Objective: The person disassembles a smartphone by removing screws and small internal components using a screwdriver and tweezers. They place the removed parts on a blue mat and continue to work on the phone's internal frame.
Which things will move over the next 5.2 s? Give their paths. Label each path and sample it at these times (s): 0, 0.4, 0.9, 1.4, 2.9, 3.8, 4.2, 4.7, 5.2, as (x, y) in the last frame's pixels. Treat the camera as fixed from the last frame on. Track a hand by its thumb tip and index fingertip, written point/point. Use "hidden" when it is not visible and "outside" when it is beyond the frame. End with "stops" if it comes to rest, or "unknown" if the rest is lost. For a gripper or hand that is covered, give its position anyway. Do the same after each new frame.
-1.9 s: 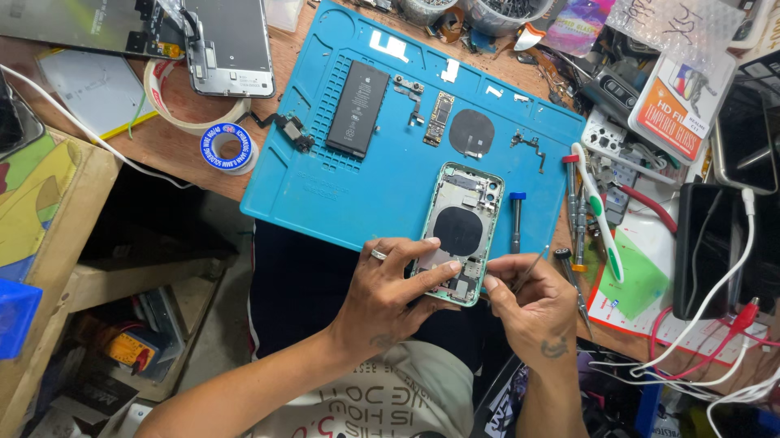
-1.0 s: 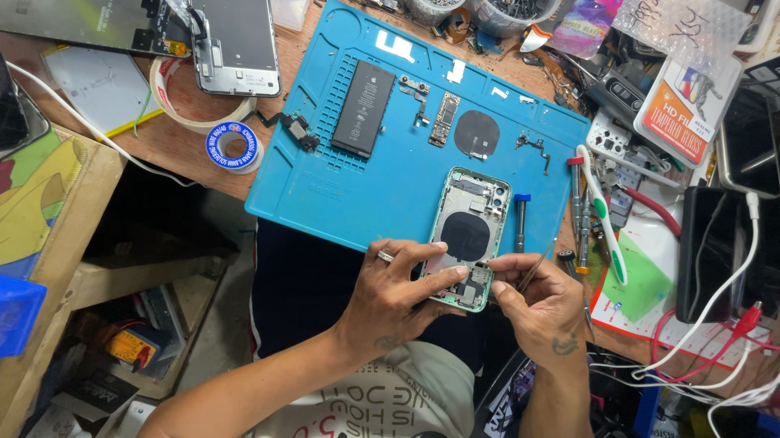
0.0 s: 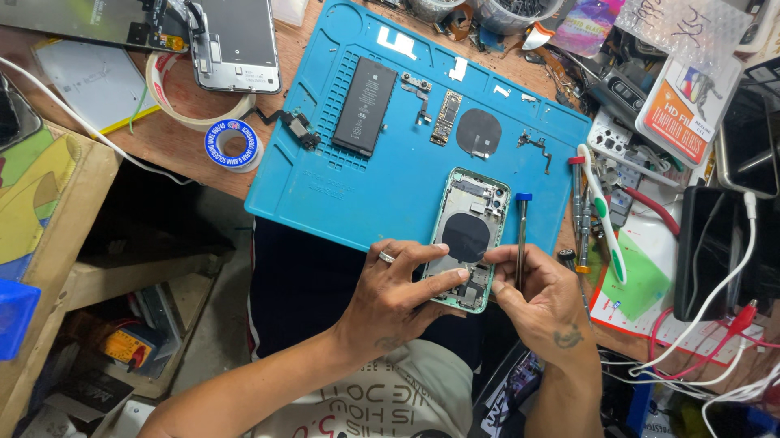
metal tweezers: (520, 255) (528, 255) (516, 256) (515, 253) (545, 256) (587, 86) (565, 74) (576, 60) (597, 72)
orange and white tempered glass pack: (687, 106) (687, 106) (687, 106) (687, 106) (687, 106) (699, 96) (692, 88) (686, 78) (722, 77)
right hand: (493, 282)/(489, 258) (497, 280)/(504, 256) (493, 278)/(496, 257) (497, 280)/(489, 257) (523, 274)/(521, 265) (577, 100)/(588, 90) (564, 96)/(578, 92) (564, 92)/(577, 88) (607, 84)/(608, 70)

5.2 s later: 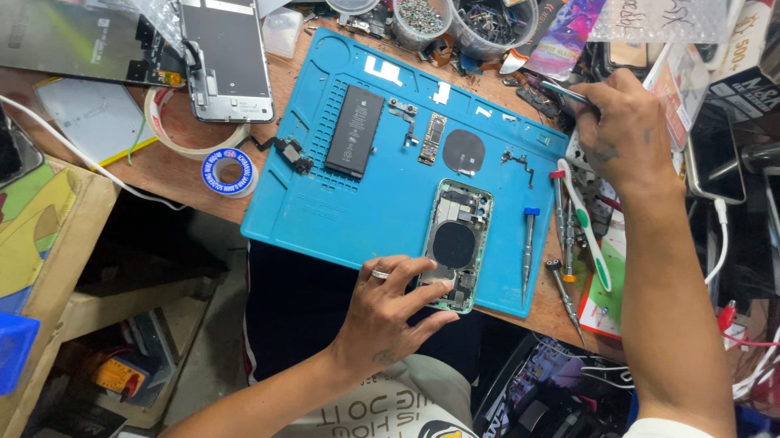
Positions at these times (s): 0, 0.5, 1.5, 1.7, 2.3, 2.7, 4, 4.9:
metal tweezers: (567, 94) (560, 110) (570, 90) (573, 92) (565, 99) (582, 103) (527, 233) (517, 264)
orange and white tempered glass pack: (676, 95) (674, 106) (672, 105) (673, 102) (677, 102) (680, 99) (677, 122) (677, 122)
left hand: (456, 325)/(445, 290) (453, 325)/(445, 290) (452, 324)/(446, 290) (453, 325)/(445, 292) (454, 325)/(445, 293) (454, 326)/(446, 292) (459, 313)/(452, 285) (472, 293)/(472, 276)
right hand: (576, 104)/(576, 91) (561, 122)/(576, 114) (549, 125)/(592, 114) (558, 124)/(591, 111) (567, 118)/(592, 115) (570, 133)/(599, 120) (528, 251)/(542, 225) (514, 271)/(528, 263)

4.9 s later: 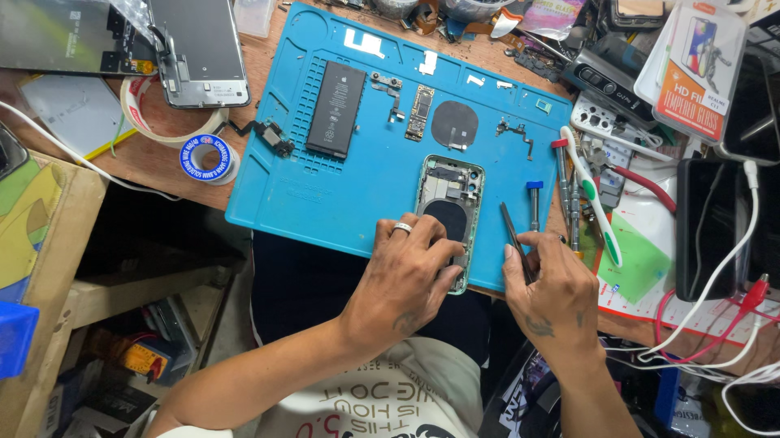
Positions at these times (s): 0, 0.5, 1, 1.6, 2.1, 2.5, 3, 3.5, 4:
metal tweezers: (516, 242) (519, 236) (510, 227) (505, 241) stops
black-capped screwdriver: (566, 276) (566, 276) (566, 276) (566, 276) (566, 276) (566, 276) (564, 268) (579, 252) (580, 255)
left hand: (459, 273)/(460, 255) (454, 263)/(450, 254) (460, 312)/(442, 274) (453, 307)/(441, 274) stops
right hand: (510, 249)/(525, 240) (505, 252)/(523, 236) (511, 247)/(530, 237) (532, 226)/(558, 209) (538, 223)/(559, 205) (589, 216)/(595, 208) (558, 267)/(581, 251) (571, 257)/(581, 248) (569, 258)/(625, 238)

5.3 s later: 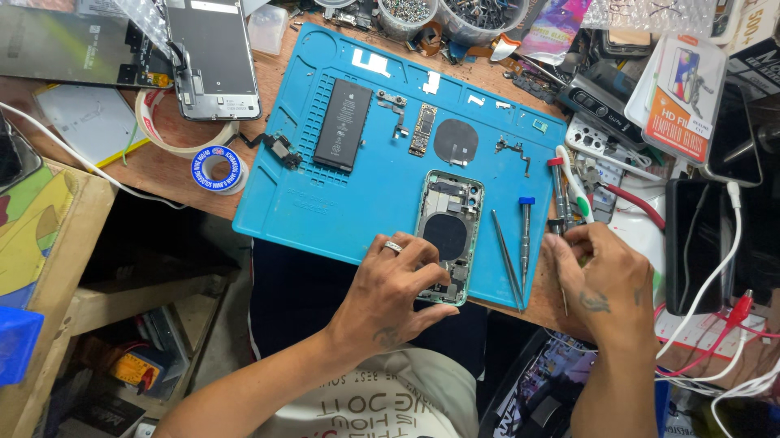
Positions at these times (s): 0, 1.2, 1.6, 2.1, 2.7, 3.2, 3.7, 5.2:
red-capped screwdriver: (561, 197) (573, 239) (516, 267) (516, 268) (503, 278) (506, 274) (508, 282) (508, 276)
left hand: (455, 318)/(440, 286) (455, 320)/(451, 272) (455, 321)/(453, 273) (453, 320)/(454, 265) stops
right hand: (554, 239)/(572, 238) (546, 250)/(644, 216) (497, 273)/(549, 245) (496, 274)/(546, 244) (476, 281)/(531, 264) (486, 276)/(536, 259) (494, 283)/(537, 269) (499, 288)/(543, 258)

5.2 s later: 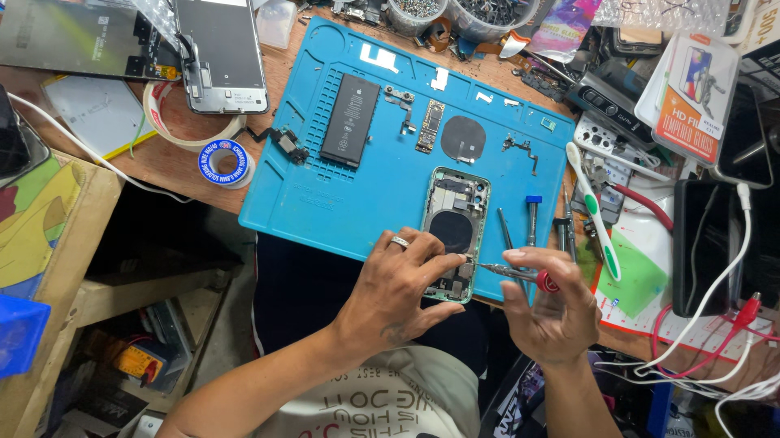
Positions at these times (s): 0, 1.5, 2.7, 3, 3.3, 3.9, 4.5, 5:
red-capped screwdriver: (516, 273) (601, 268) (635, 272) (636, 272) (635, 272) (634, 276) (646, 276) (623, 253)
left hand: (459, 316)/(458, 258) (514, 265)/(508, 259) (552, 155)/(562, 154) (544, 147)/(554, 149) (549, 154)/(549, 160) (555, 160)/(558, 154) (558, 255)/(571, 241) (554, 346)/(578, 335)
right hand: (505, 285)/(551, 255) (591, 273)/(660, 256) (614, 272)/(679, 269) (616, 270)/(679, 267) (616, 271)/(680, 266) (617, 277)/(681, 270) (638, 274)/(701, 260) (604, 256)/(634, 217)

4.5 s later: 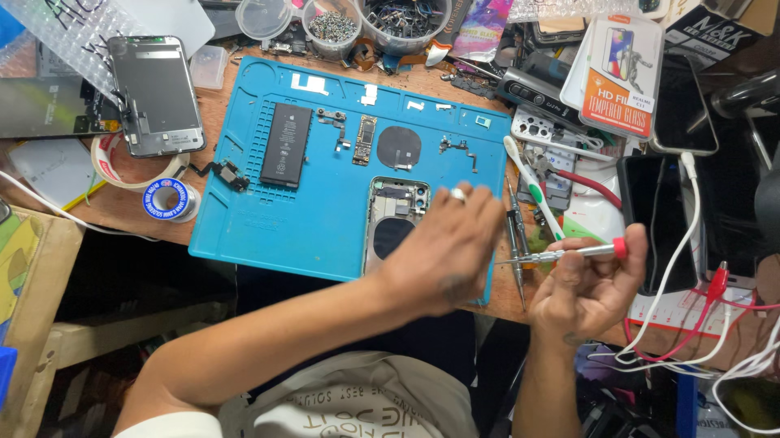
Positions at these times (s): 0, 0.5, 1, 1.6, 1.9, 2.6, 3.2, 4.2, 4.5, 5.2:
red-capped screwdriver: (570, 253) (547, 232) (531, 232) (498, 236) (498, 236) (498, 236) (518, 233) (495, 263) (458, 271) (435, 279)
left hand: (481, 242)/(490, 227) (497, 334)/(517, 320) (408, 299)/(405, 298) (393, 332)/(377, 316) (383, 311)/(377, 291) (382, 311)/(378, 293) (383, 292)/(376, 286) (387, 285)/(380, 280) stops
right hand: (569, 253)/(632, 231) (540, 238)/(561, 196) (530, 239)/(541, 210) (430, 270)/(427, 249) (409, 261)/(408, 246) (431, 251)/(428, 237) (526, 242)/(536, 223) (496, 272)/(511, 255) (462, 277)/(483, 261) (434, 285)/(469, 260)

